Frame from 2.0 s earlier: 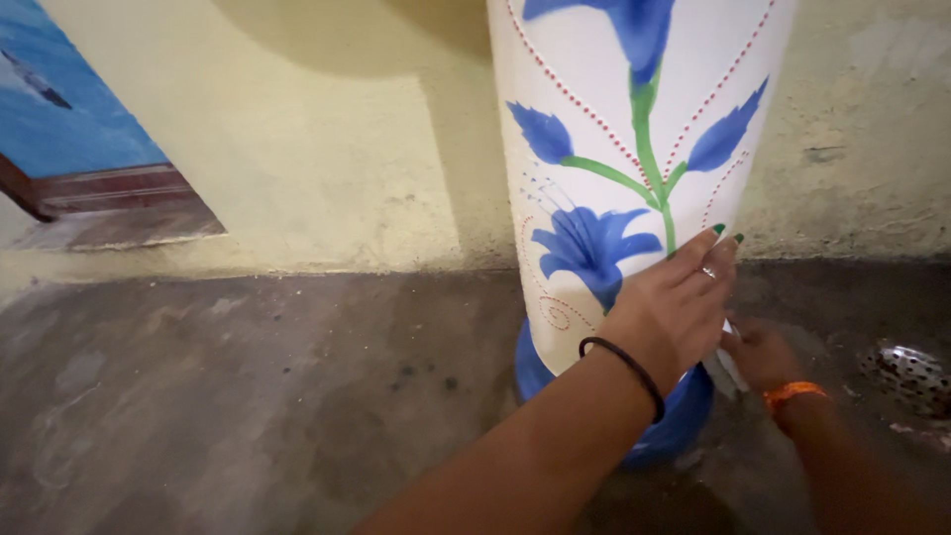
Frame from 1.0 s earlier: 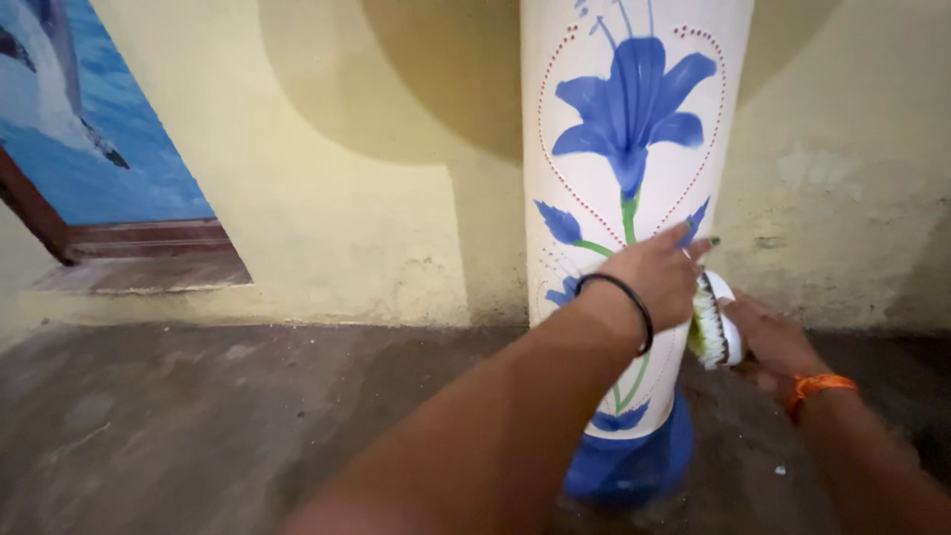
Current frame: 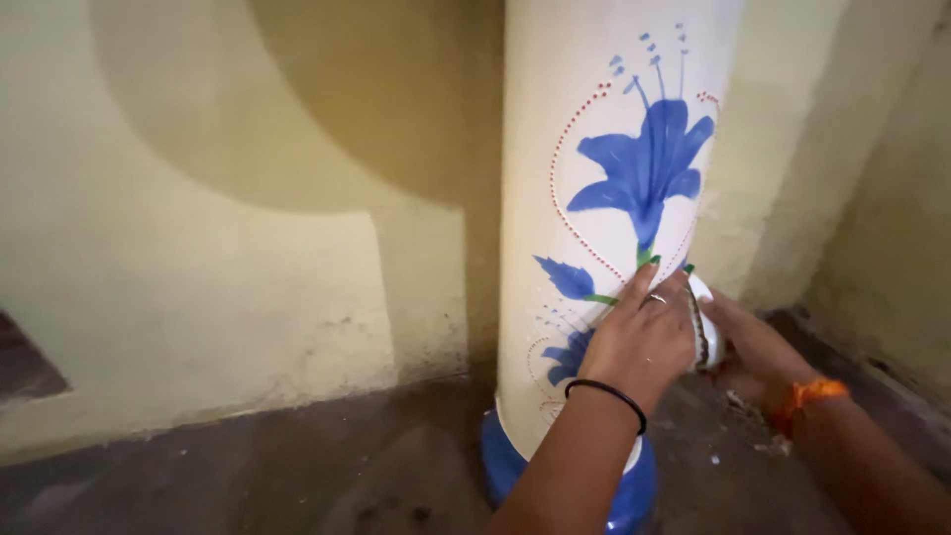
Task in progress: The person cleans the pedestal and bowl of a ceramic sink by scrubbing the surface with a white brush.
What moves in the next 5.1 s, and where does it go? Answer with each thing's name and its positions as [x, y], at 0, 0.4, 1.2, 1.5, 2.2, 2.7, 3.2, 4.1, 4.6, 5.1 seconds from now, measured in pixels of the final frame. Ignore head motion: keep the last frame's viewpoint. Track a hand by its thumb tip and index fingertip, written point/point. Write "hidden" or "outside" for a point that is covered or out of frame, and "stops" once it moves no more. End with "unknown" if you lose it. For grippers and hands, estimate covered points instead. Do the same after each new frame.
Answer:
white scrub brush: [703, 322] [700, 403] [725, 274] [716, 281] [731, 169] [712, 194] [705, 211] [805, 55] [841, 53] [820, 52]
left hand: [671, 331]/[681, 303] [678, 344]/[681, 303] [683, 318]/[689, 269] [697, 301]/[709, 249] [704, 291]/[709, 239] [713, 283]/[728, 225] [701, 239]/[731, 173] [746, 131]/[792, 24] [813, 70]/outside [796, 112]/outside
right hand: [707, 300]/[684, 290] [700, 347]/[684, 364] [741, 249]/[724, 242] [728, 254]/[715, 248] [749, 149]/[722, 137] [736, 176]/[711, 168] [723, 194]/[702, 195] [767, 120]/[854, 9] [784, 121]/[849, 11] [786, 123]/outside

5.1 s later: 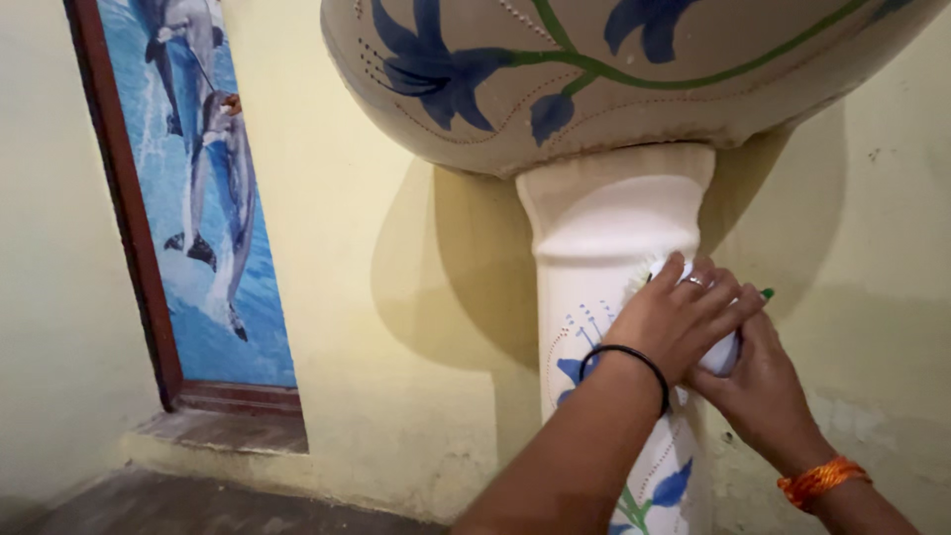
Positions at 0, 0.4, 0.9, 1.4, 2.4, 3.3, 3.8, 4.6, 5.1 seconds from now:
white scrub brush: [698, 321] [686, 308] [709, 271] [706, 224] [659, 194] [705, 186] [681, 223] [637, 214] [567, 220]
left hand: [694, 358]/[763, 289] [679, 351]/[727, 277] [711, 302]/[763, 236] [722, 267]/[788, 207] [637, 236]/[730, 187] [726, 213]/[752, 164] [701, 252]/[759, 198] [599, 223]/[614, 151] [545, 316]/[505, 266]
right hand: [674, 366]/[721, 283] [756, 364]/[790, 283] [782, 368]/[808, 291] [789, 386]/[765, 321] [781, 406]/[758, 353] [804, 401]/[795, 364] [769, 331]/[774, 316] [651, 253]/[633, 149] [594, 260]/[569, 177]

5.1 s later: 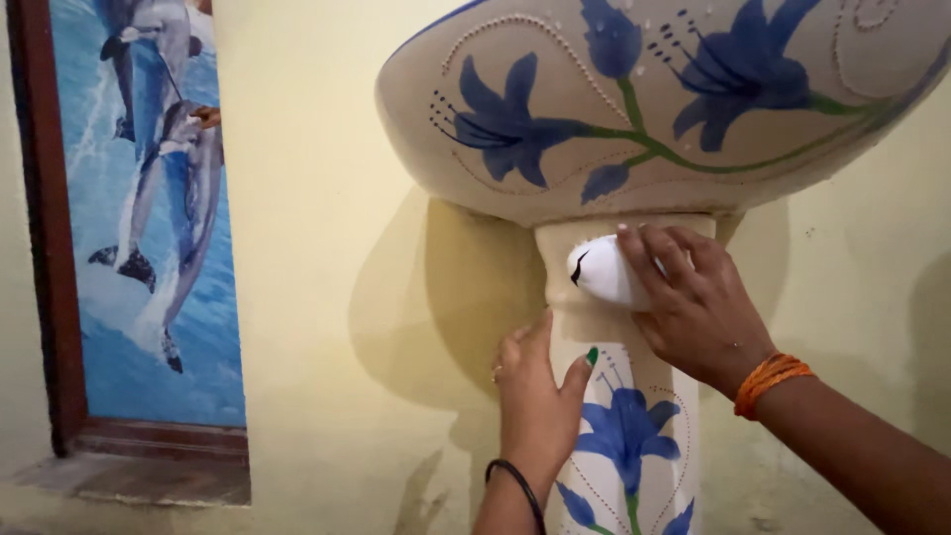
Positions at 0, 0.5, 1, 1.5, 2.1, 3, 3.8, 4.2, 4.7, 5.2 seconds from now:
white scrub brush: [617, 272] [648, 187] [601, 169] [643, 79] [498, 79] [483, 90] [535, 28] [632, 8] [541, 0] outside
left hand: [586, 364]/[543, 312] [585, 295]/[554, 275] [556, 281]/[541, 262] [534, 270]/[531, 256] [480, 219]/[492, 219] [393, 204]/[438, 189] [514, 155]/[434, 78] [526, 151]/[446, 40] [551, 145]/[484, 24] [582, 120]/[497, 0]
right hand: [638, 311]/[627, 232] [646, 248]/[606, 201] [614, 233]/[560, 184] [614, 147]/[634, 25] [504, 144]/[456, 38] [485, 150]/[434, 51] [523, 99]/outside [613, 89]/outside [503, 71]/outside [741, 46]/outside

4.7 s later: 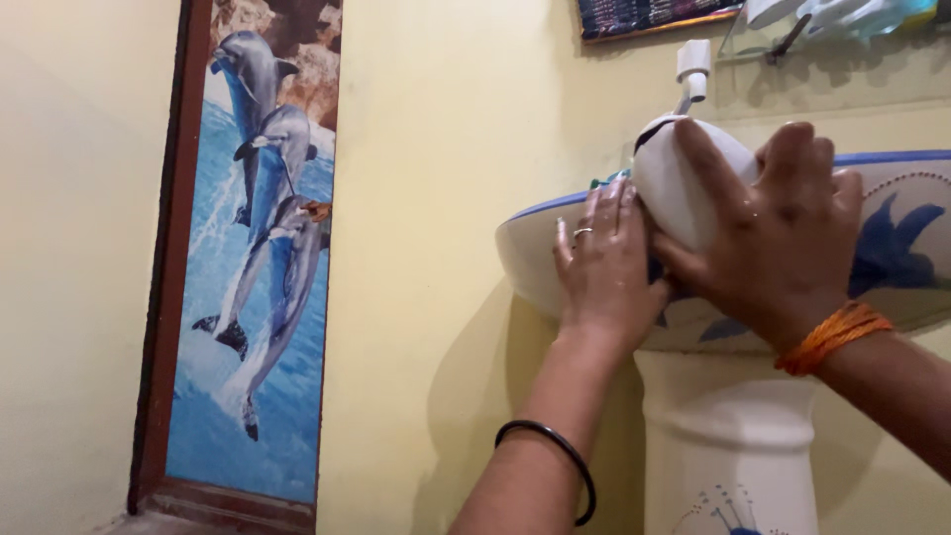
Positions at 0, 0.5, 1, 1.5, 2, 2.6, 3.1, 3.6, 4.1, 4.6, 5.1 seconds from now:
white scrub brush: [695, 181] [949, 157] [895, 167] [881, 164] [950, 156] [728, 231] [835, 259] [762, 258] [668, 316] [658, 362] [663, 368]
left hand: [679, 283]/[627, 181] [715, 268]/[644, 167] [764, 274]/[712, 163] [761, 277]/[723, 160] [715, 236]/[702, 161] [656, 272]/[653, 192] [637, 310]/[643, 235] [628, 338]/[645, 244] [607, 378]/[605, 285] [624, 405]/[609, 321] [638, 450]/[585, 371]
right hand: [650, 227]/[691, 124] [874, 222]/outside [818, 207]/outside [804, 215]/[926, 97] [859, 192]/outside [695, 276]/[718, 203] [801, 311]/[826, 232] [733, 307]/[753, 234] [682, 341]/[627, 332] [664, 401]/[613, 343] [678, 412]/[632, 348]

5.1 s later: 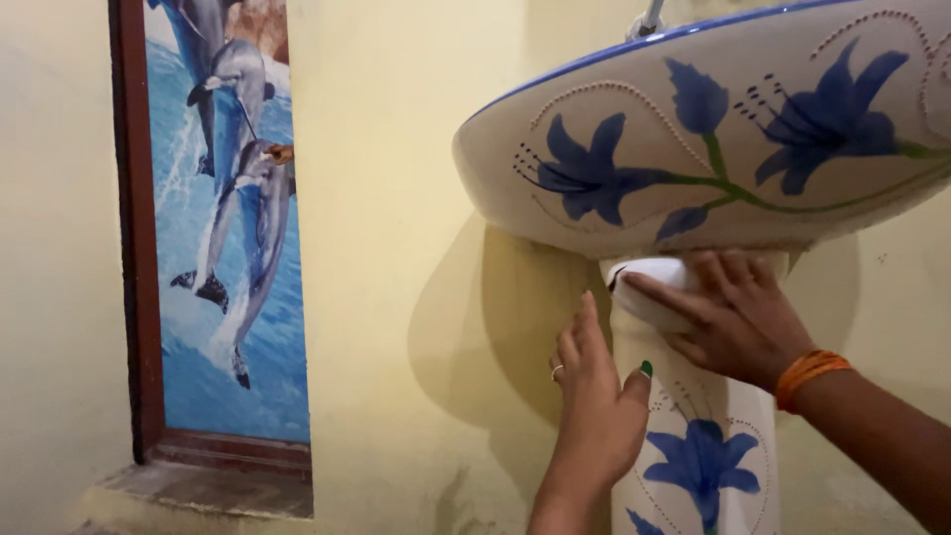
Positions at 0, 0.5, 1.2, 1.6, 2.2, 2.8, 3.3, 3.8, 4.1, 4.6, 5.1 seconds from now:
white scrub brush: [660, 290] [674, 294] [710, 293] [665, 300] [765, 285] [797, 278] [819, 265] [876, 295] [839, 310] [819, 310] [830, 296]
left hand: [638, 373]/[579, 298] [645, 333]/[581, 280] [590, 325]/[556, 294] [603, 339]/[565, 302] [760, 339]/[700, 293] [826, 317]/[770, 256] [870, 328]/[914, 258] [871, 313]/[928, 250] [842, 346]/[883, 260] [844, 357]/[875, 270] [837, 351]/[891, 264]
right hand: [676, 333]/[627, 271] [675, 331]/[649, 283] [711, 334]/[698, 281] [669, 345]/[649, 288] [786, 334]/[762, 277] [800, 323]/[789, 271] [842, 313]/[844, 265] [855, 308]/[901, 258] [834, 321]/[860, 282] [816, 340]/[838, 284] [833, 306]/[844, 283]

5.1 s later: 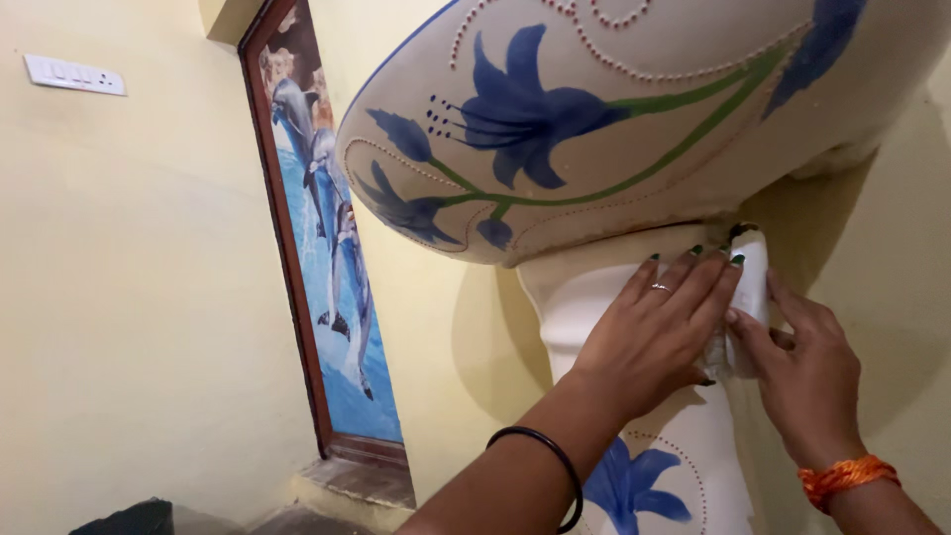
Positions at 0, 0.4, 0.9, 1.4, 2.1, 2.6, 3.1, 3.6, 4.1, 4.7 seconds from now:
white scrub brush: [744, 300] [752, 299] [748, 271] [757, 267] [756, 270] [764, 256] [761, 298] [758, 340] [764, 411] [765, 423]
left hand: [700, 375]/[730, 268] [705, 364]/[747, 261] [730, 369]/[764, 258] [754, 334]/[777, 254] [770, 357]/[773, 262] [752, 300]/[777, 251] [751, 362]/[766, 276] [734, 385]/[718, 287] [707, 414]/[710, 307] [715, 407]/[715, 324]
right hand: [736, 315]/[774, 280] [717, 338]/[772, 285] [737, 327]/[756, 284] [752, 324]/[743, 300] [774, 305]/[743, 294] [776, 294]/[750, 306] [777, 306]/[735, 312] [769, 337]/[757, 293] [771, 385]/[746, 369] [767, 411]/[762, 373]

